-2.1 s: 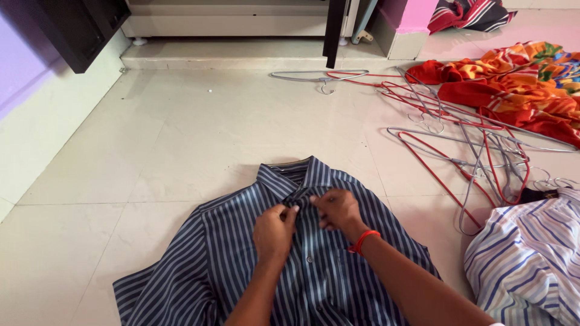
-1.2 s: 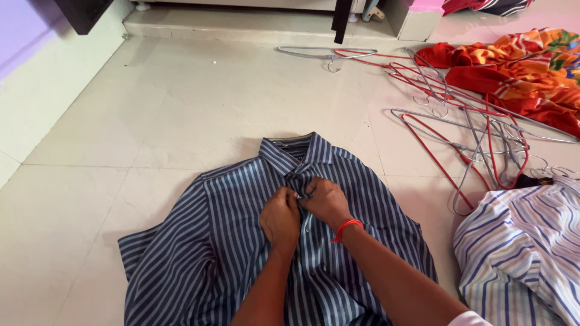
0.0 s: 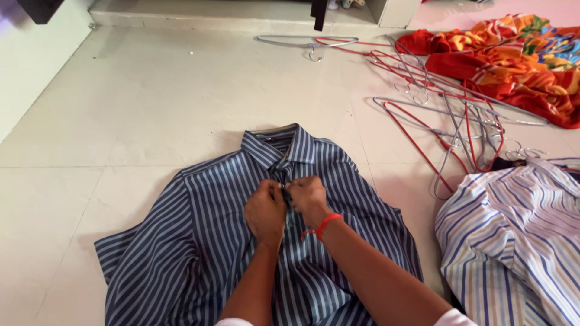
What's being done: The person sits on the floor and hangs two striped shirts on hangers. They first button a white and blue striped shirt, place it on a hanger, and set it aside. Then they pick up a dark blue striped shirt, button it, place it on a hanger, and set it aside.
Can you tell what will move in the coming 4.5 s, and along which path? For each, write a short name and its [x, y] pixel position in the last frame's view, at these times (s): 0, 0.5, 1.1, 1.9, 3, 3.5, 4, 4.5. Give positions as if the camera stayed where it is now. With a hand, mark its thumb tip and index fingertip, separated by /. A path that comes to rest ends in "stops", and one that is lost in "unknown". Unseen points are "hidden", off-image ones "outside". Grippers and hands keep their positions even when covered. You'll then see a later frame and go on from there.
right hand: [288, 186]/[289, 189] [293, 188]/[290, 187] [292, 189]/[286, 190] [288, 193]/[287, 193] [287, 195]/[287, 192] [289, 193]/[286, 195] [296, 190]/[288, 190] [298, 190]/[299, 178]

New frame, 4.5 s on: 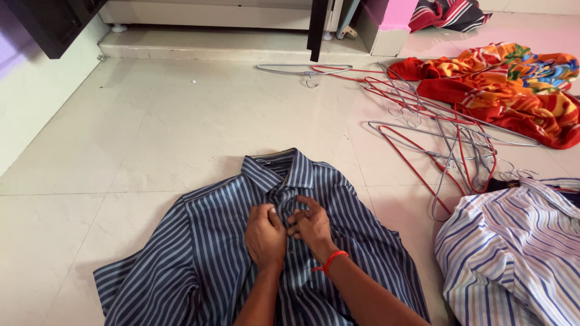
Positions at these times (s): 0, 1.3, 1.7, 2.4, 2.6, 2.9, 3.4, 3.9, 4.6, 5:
dark blue striped shirt: [281, 259] [279, 250] [280, 250] [279, 248] [279, 248] [279, 247] [274, 247] [278, 248] [274, 250] [268, 240]
white hanger: hidden hidden hidden hidden hidden hidden hidden [264, 168] [264, 161] [273, 144]
left hand: [272, 210]/[270, 210] [281, 189]/[273, 181] [283, 196]/[271, 180] [286, 195]/[274, 189] [283, 195]/[279, 196] [279, 190]/[276, 195] [254, 175]/[233, 154] [266, 188]/[243, 184] [253, 175]/[245, 169] [255, 126]/[259, 127]
right hand: [296, 212]/[297, 200] [293, 187]/[297, 193] [309, 189]/[308, 181] [302, 185]/[304, 195] [304, 185]/[302, 191] [309, 185]/[305, 192] [303, 184]/[300, 187] [306, 193]/[306, 190] [311, 196]/[309, 195] [325, 163]/[321, 167]

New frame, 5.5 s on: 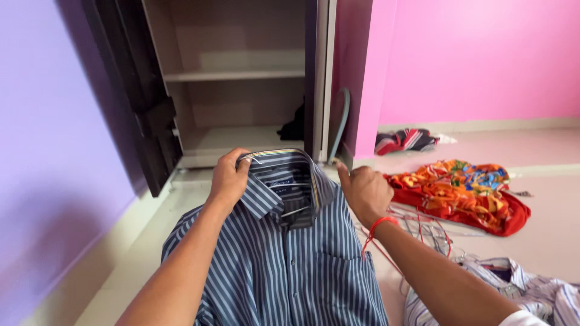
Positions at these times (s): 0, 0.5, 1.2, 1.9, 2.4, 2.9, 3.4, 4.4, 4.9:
dark blue striped shirt: [281, 267] [272, 284] [274, 279] [294, 268] [264, 245] [277, 231] [255, 221] [262, 215] [263, 223]
white hanger: [276, 181] [280, 175] [278, 176] [305, 134] [263, 90] [262, 71] [234, 74] [228, 62] [242, 81]
left hand: [248, 159]/[250, 155] [257, 139]/[261, 134] [258, 150]/[257, 156] [267, 159]/[246, 135] [215, 87]/[195, 102] [212, 77]/[185, 96] [183, 71]/[170, 81] [179, 64]/[164, 84] [201, 88]/[184, 82]
right hand: [339, 165]/[352, 189] [260, 138]/[270, 129] [292, 129]/[291, 129] [308, 67]/[309, 86] [327, 88]/[317, 69] [326, 93]/[350, 96] [350, 82]/[334, 108] [356, 108]/[363, 106] [355, 112]/[345, 112]

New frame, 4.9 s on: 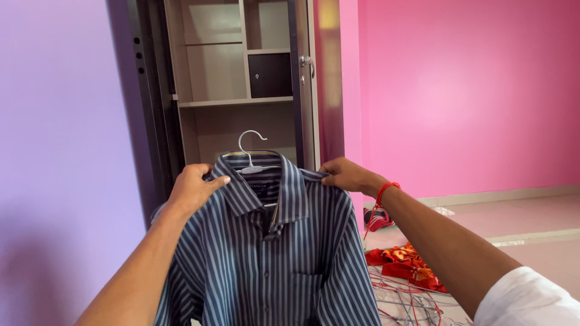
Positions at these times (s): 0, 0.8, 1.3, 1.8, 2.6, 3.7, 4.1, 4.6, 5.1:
dark blue striped shirt: [265, 258] [270, 267] [269, 270] [278, 271] [297, 270] [303, 271] [297, 272] [311, 267] [289, 262]
white hanger: [251, 169] [270, 180] [271, 185] [282, 182] [302, 178] [312, 183] [303, 183] [314, 172] [293, 166]
left hand: [228, 177]/[218, 173] [245, 184]/[235, 189] [246, 187]/[238, 193] [245, 190]/[233, 191] [226, 200]/[233, 202] [220, 206]/[226, 207] [221, 192]/[228, 193] [229, 185]/[225, 195] [252, 169]/[252, 167]
right hand: [323, 183]/[318, 183] [266, 140]/[280, 154] [264, 142]/[273, 159] [270, 148]/[281, 162] [289, 146]/[297, 156] [307, 150]/[324, 156] [294, 152]/[311, 157] [306, 139]/[317, 149] [304, 128]/[308, 142]

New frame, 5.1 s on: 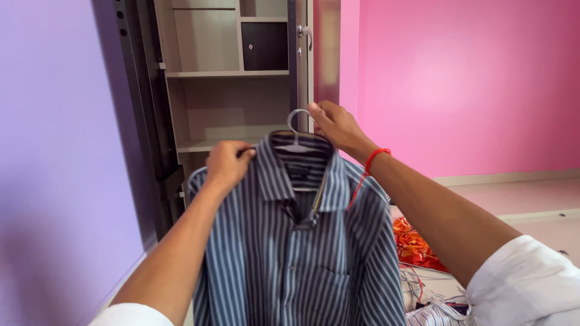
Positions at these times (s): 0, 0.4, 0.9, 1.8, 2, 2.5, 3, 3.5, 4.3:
dark blue striped shirt: [290, 246] [270, 250] [281, 246] [284, 247] [291, 245] [278, 244] [300, 243] [305, 233] [285, 236]
white hanger: [296, 148] [276, 149] [278, 150] [286, 144] [290, 142] [293, 141] [306, 135] [322, 122] [297, 126]
left hand: [253, 150]/[252, 148] [231, 153]/[230, 151] [237, 157]/[236, 154] [228, 161]/[223, 156] [223, 162]/[217, 165] [221, 149]/[215, 156] [229, 168]/[221, 173] [222, 136]/[229, 148] [187, 125]/[199, 139]
right hand: [310, 108]/[312, 123] [318, 161]/[310, 155] [314, 136]/[320, 148] [307, 151]/[304, 147] [313, 148]/[310, 142] [318, 152]/[318, 150] [332, 141]/[335, 132] [345, 133]/[349, 134] [360, 167]/[357, 179]

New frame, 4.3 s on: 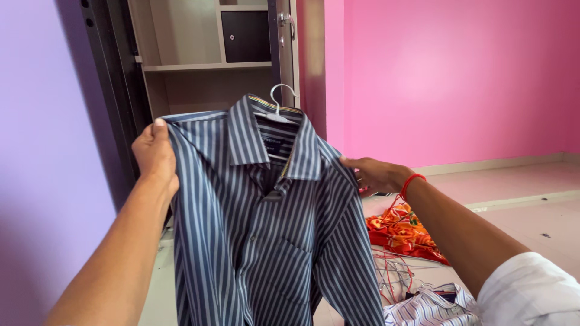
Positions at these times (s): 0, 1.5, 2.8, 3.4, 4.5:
dark blue striped shirt: [267, 231] outside [500, 314] outside outside
white hanger: [277, 118] outside [470, 222] [455, 279] [436, 274]
left hand: [159, 119]/[173, 134] [484, 84]/[478, 99] [411, 255]/[412, 257] [414, 309]/[403, 304] [404, 301]/[391, 292]
right hand: [342, 158]/[341, 170] outside [564, 229]/[572, 234] [530, 286]/[549, 293] [476, 289]/[484, 281]

